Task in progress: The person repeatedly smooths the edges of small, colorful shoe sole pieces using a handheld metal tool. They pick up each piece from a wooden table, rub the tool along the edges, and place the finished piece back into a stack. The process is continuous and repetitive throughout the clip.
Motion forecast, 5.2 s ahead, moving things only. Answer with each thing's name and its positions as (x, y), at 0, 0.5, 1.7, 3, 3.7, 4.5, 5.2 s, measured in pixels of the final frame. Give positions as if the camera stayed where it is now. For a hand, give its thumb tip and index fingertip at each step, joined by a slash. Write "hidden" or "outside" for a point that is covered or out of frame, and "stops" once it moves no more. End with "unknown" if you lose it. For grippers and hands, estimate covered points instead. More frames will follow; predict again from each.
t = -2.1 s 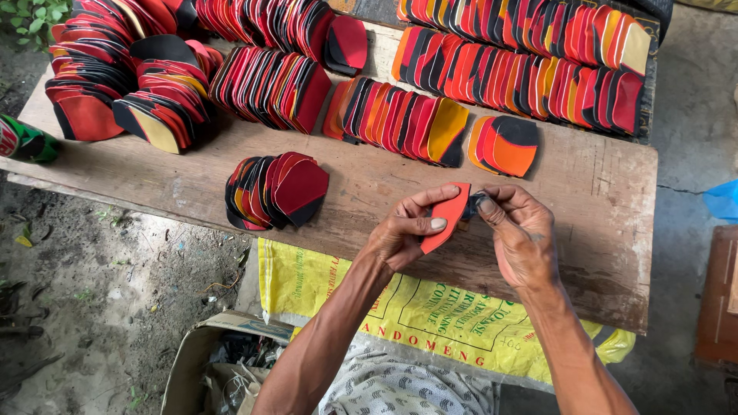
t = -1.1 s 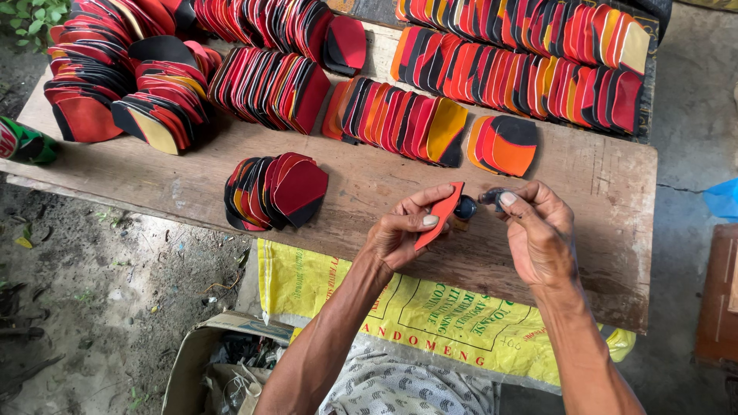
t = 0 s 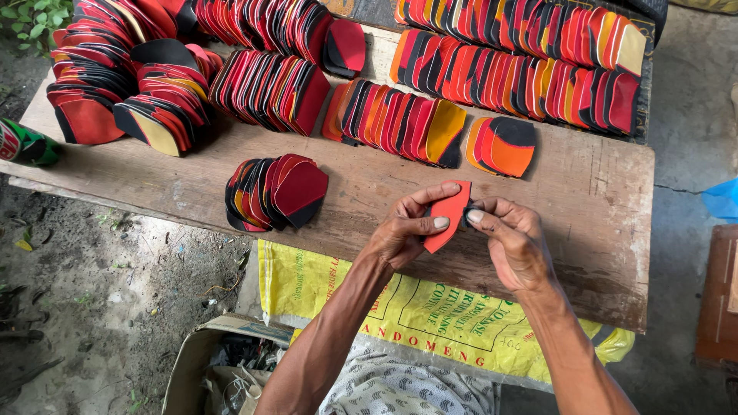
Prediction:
red-orange sole piece with black corner: (447, 216) (448, 215) (405, 202) (449, 209) (447, 198) (446, 187) (445, 184)
small dark edge-finishing tool: (470, 212) (472, 207) (462, 195) (474, 203) (467, 213) stops
left hand: (444, 224)/(453, 189) (444, 224)/(456, 187) (400, 222)/(406, 183) (442, 236)/(455, 184) (445, 227)/(453, 173) (449, 220)/(449, 162) (446, 209)/(447, 160)
right hand: (478, 215)/(474, 208) (478, 212)/(475, 207) (466, 202)/(471, 193) (482, 204)/(478, 196) (474, 211)/(468, 207) (468, 214)/(465, 215) (467, 218)/(466, 214)

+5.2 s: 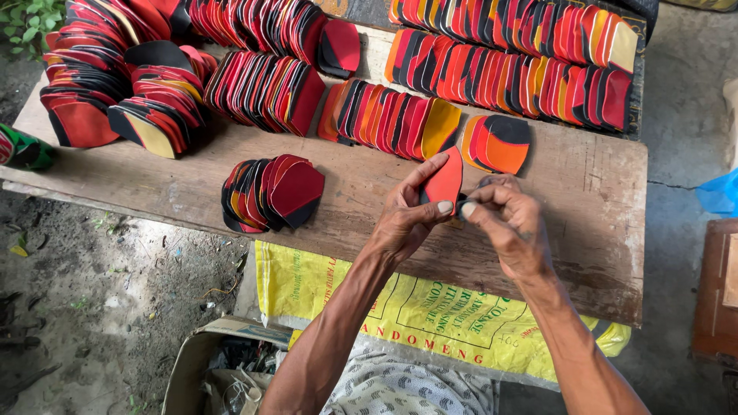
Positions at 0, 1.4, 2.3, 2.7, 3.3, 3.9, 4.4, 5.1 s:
red-orange sole piece with black corner: (443, 183) (448, 191) (441, 180) (441, 180) (440, 183) (449, 200) (449, 199) (446, 191)
small dark edge-finishing tool: (462, 207) (469, 198) (466, 202) (467, 204) (474, 198) (465, 202) (465, 205) (489, 188)
left hand: (444, 208)/(445, 159) (448, 221)/(451, 163) (454, 209)/(439, 152) (450, 207)/(439, 154) (418, 213)/(443, 167) (431, 226)/(454, 178) (435, 227)/(453, 176) (432, 221)/(453, 173)
right hand: (465, 216)/(464, 213) (475, 202)/(472, 201) (469, 206)/(466, 208) (471, 208)/(466, 209) (479, 204)/(476, 201) (472, 205)/(469, 204) (473, 207)/(470, 206) (492, 191)/(492, 184)

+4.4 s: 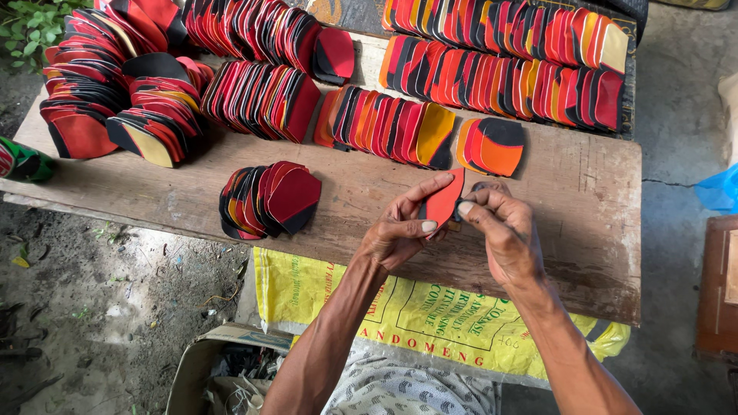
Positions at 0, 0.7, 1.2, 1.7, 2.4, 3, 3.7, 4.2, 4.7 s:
red-orange sole piece with black corner: (444, 202) (441, 194) (432, 190) (434, 195) (435, 193) (409, 182) (431, 191) (431, 199) (439, 215)
small dark edge-finishing tool: (460, 207) (484, 190) (451, 204) (449, 206) (457, 211) (456, 205) (453, 200) (476, 201) (464, 199)
left hand: (430, 230)/(448, 178) (428, 224)/(448, 176) (422, 222)/(432, 168) (432, 225)/(438, 168) (433, 223)/(439, 167) (411, 207)/(409, 160) (430, 221)/(435, 164) (420, 217)/(437, 179) (425, 234)/(447, 196)
right hand: (468, 209)/(466, 208) (487, 193)/(487, 186) (457, 205)/(454, 203) (451, 211)/(451, 211) (460, 216)/(461, 214) (466, 212)/(464, 204) (459, 202)/(456, 202) (482, 204)/(480, 199) (470, 203)/(470, 200)

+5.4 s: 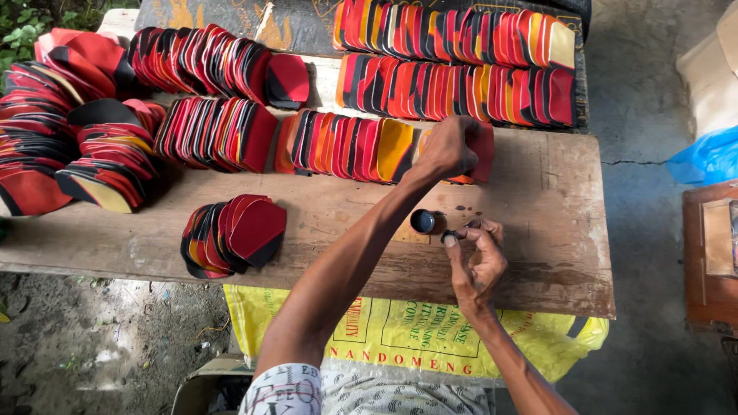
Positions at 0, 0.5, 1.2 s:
red-orange sole piece with black corner: (481, 153) (451, 153) (451, 153)
small dark edge-finishing tool: (450, 236) (453, 232) (400, 230)
left hand: (469, 159)/(476, 136) (414, 173)/(411, 156) (282, 249)/(279, 239)
right hand: (449, 240)/(455, 238) (455, 237)/(460, 233) (403, 237)/(407, 227)

